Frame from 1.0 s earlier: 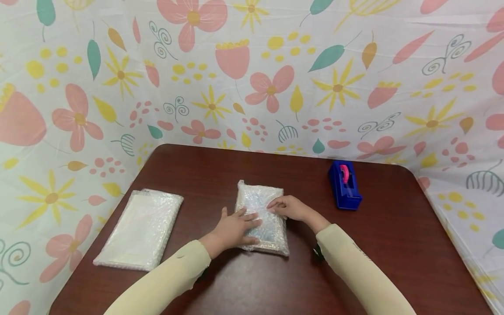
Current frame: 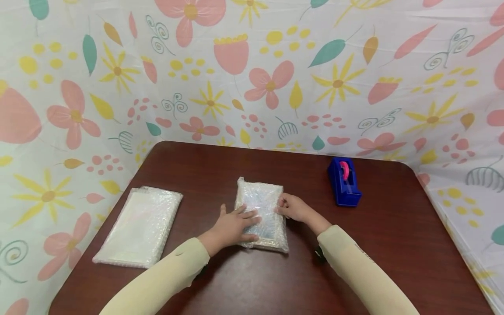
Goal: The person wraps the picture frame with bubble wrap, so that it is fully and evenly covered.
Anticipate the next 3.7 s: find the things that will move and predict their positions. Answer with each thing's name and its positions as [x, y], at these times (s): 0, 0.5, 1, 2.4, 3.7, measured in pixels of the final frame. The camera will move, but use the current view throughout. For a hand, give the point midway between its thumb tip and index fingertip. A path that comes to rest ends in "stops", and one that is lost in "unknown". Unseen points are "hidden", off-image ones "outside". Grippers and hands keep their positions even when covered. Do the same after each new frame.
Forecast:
bubble-wrapped picture frame: [261, 215] [260, 215] [260, 215] [258, 214] [231, 189]
left hand: [267, 228] [268, 229] [267, 229] [264, 239] [249, 210]
right hand: [286, 209] [288, 209] [289, 211] [286, 229] [258, 206]

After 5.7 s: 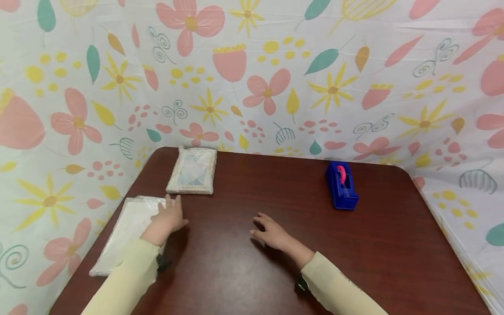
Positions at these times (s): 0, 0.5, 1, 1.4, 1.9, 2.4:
bubble-wrapped picture frame: [193, 171] [192, 171] [181, 170] [174, 169] [167, 169] hidden
left hand: [196, 204] [220, 181] [203, 181] [195, 181] [189, 181] unknown

